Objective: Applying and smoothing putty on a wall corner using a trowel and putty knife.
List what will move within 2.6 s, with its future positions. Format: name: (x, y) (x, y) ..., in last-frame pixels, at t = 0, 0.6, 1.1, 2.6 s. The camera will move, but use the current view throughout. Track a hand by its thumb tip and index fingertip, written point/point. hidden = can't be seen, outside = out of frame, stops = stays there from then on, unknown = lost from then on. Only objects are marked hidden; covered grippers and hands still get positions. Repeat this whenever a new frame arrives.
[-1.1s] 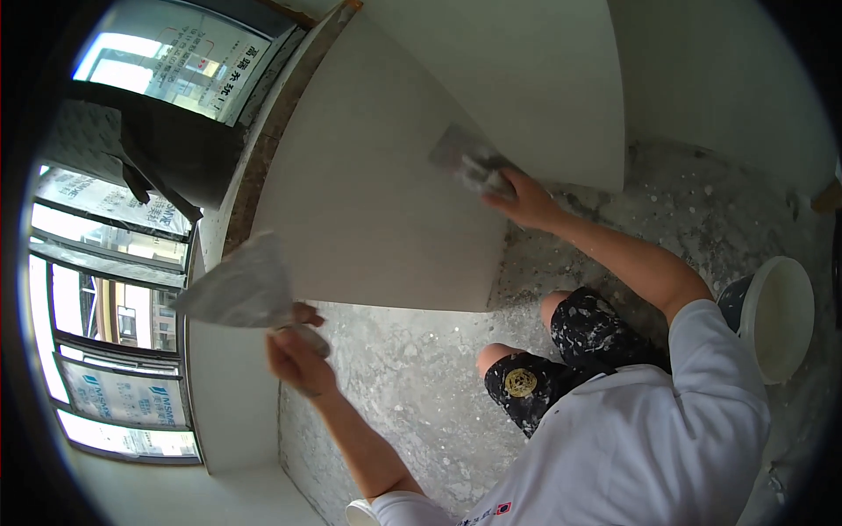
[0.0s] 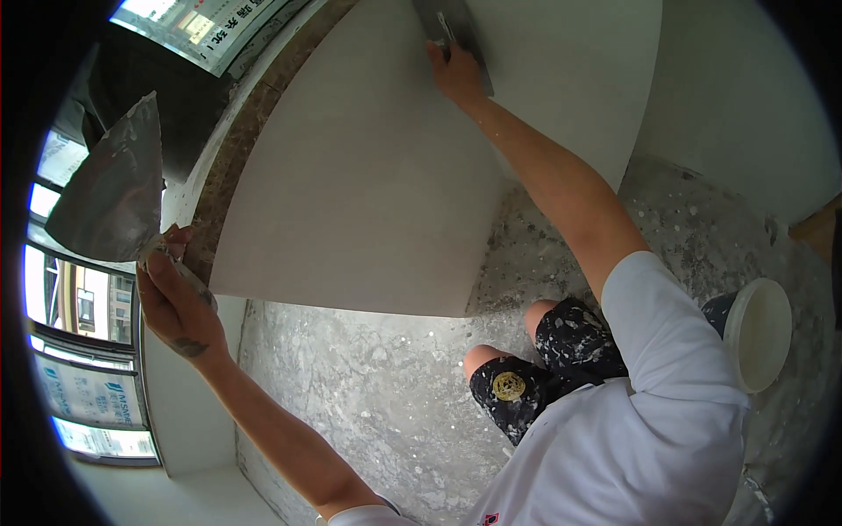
rectangular steel plastering trowel: (453, 37) (456, 100) (401, 50) (303, 230)
wide triangular putty knife: (128, 210) (123, 223) (115, 222) (291, 445)
left hand: (154, 255)/(172, 234) (148, 271)/(172, 250) (132, 267)/(157, 235) (303, 461)/(323, 448)
right hand: (425, 48)/(441, 54) (464, 115)/(485, 113) (415, 40)/(432, 40) (332, 247)/(340, 233)

